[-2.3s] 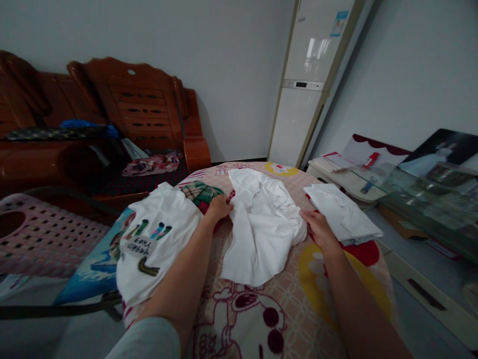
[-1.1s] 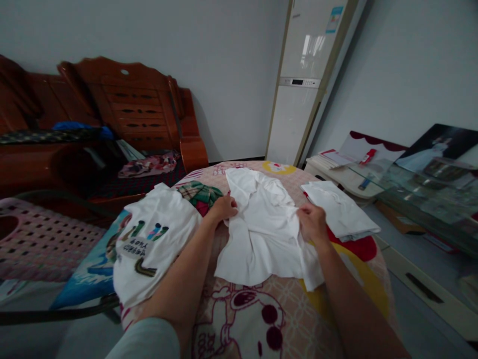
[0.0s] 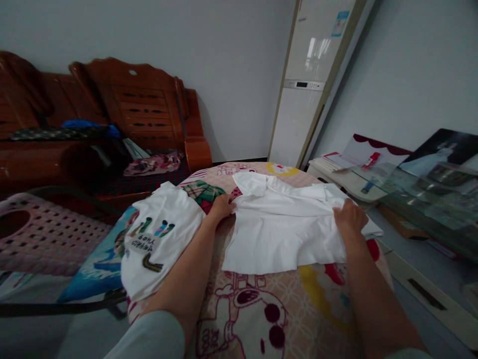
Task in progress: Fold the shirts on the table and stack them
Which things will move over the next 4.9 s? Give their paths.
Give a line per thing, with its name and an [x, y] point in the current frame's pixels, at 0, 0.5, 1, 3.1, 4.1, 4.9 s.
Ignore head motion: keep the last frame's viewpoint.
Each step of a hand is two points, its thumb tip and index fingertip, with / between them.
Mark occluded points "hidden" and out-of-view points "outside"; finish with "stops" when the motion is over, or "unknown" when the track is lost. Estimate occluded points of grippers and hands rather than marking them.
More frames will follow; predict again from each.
plain white T-shirt: [282, 221] [285, 220] [283, 224] [268, 234] [270, 235] [276, 227]
left hand: [233, 204]/[233, 204] [234, 204]/[234, 204] [228, 208]/[230, 208] [232, 203]/[239, 194] [226, 201]/[228, 191] [229, 201]/[231, 192]
right hand: [338, 206]/[344, 202] [242, 276]/[242, 270] [258, 285]/[251, 289] unknown

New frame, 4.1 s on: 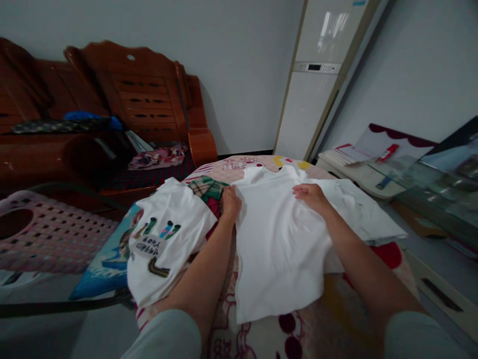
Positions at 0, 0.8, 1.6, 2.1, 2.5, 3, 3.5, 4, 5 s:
plain white T-shirt: [280, 234] [287, 227] [291, 230] [294, 229] [293, 229] [292, 229] [294, 232] stops
left hand: [233, 198]/[235, 188] [237, 198]/[238, 188] [235, 197]/[237, 187] [239, 193]/[241, 185] [242, 188]/[244, 185] [239, 187]/[242, 180] [248, 200]/[246, 186] [248, 203]/[248, 195] [234, 198]/[238, 191]
right hand: [296, 194]/[291, 192] [331, 261]/[319, 260] [305, 274]/[309, 279] [273, 258]/[268, 240] [261, 271]/[255, 241] unknown

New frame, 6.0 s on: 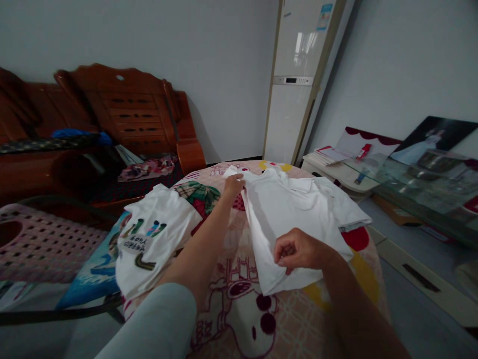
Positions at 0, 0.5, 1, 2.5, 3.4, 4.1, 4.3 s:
plain white T-shirt: [288, 219] [292, 219] [294, 221] [276, 220] [261, 235] stops
left hand: [242, 184]/[243, 177] [264, 193]/[268, 188] [269, 196]/[273, 195] [235, 186]/[235, 187] [250, 208]/[248, 199] [255, 210]/[258, 201] [257, 211]/[259, 202]
right hand: [279, 265]/[278, 265] [302, 259]/[305, 259] [307, 264]/[312, 266] [247, 274]/[243, 271] [271, 218]/[270, 222] [285, 185]/[286, 182] unknown

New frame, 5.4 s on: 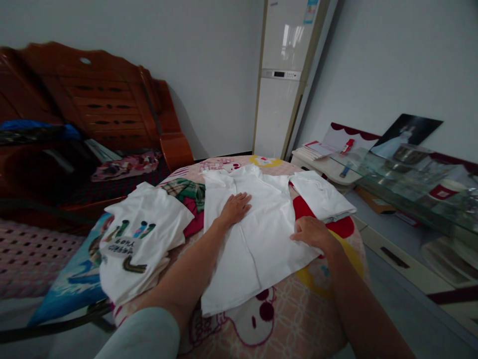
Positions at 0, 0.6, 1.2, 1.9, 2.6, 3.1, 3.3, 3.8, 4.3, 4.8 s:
plain white T-shirt: [253, 225] [258, 226] [258, 224] [258, 227] [259, 228] [260, 228] [260, 228] [259, 233] stops
right hand: [296, 233]/[300, 234] [318, 223]/[317, 225] [275, 289]/[268, 282] [279, 256]/[285, 261] [309, 222]/[314, 227] [309, 219]/[312, 222] [313, 222]/[316, 224] [294, 199]/[293, 192] [291, 198]/[290, 188] [272, 195]/[272, 196]

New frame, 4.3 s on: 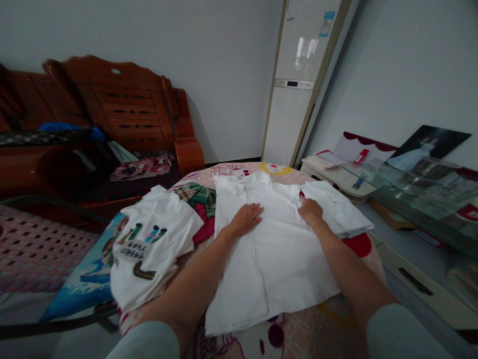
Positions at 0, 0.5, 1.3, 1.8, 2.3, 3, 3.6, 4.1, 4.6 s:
plain white T-shirt: [266, 242] [265, 243] [263, 241] [265, 240] [266, 239] [254, 243] [264, 243] [250, 242] [250, 240]
left hand: [261, 219]/[264, 209] [265, 220]/[273, 213] [266, 216]/[269, 205] [259, 208]/[261, 198] [269, 174]/[269, 165] [248, 200]/[240, 191] [268, 174]/[273, 163] [242, 191]/[243, 181] [224, 202]/[226, 197]
right hand: [303, 208]/[301, 198] [283, 204]/[283, 205] [269, 190]/[265, 190] [293, 212]/[290, 206] [318, 237]/[321, 239] [299, 262]/[300, 256] [317, 243]/[313, 242] [282, 255]/[275, 249] [282, 269]/[281, 275]

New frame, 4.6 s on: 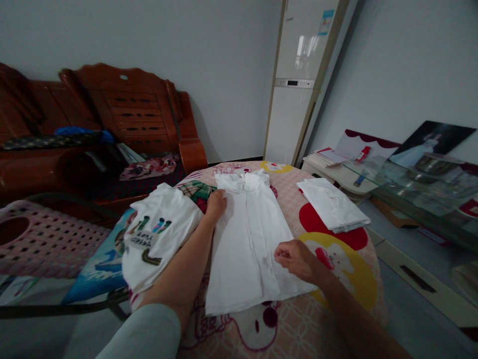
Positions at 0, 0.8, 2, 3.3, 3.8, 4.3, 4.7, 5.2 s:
left hand: [224, 199]/[226, 194] [222, 192]/[218, 190] unknown
right hand: [277, 260]/[276, 266] [237, 295]/[239, 286] [219, 314]/[223, 313] [274, 249]/[270, 254] [300, 259]/[297, 245] [298, 264]/[293, 252] [277, 281]/[278, 273] [272, 286]/[273, 289]

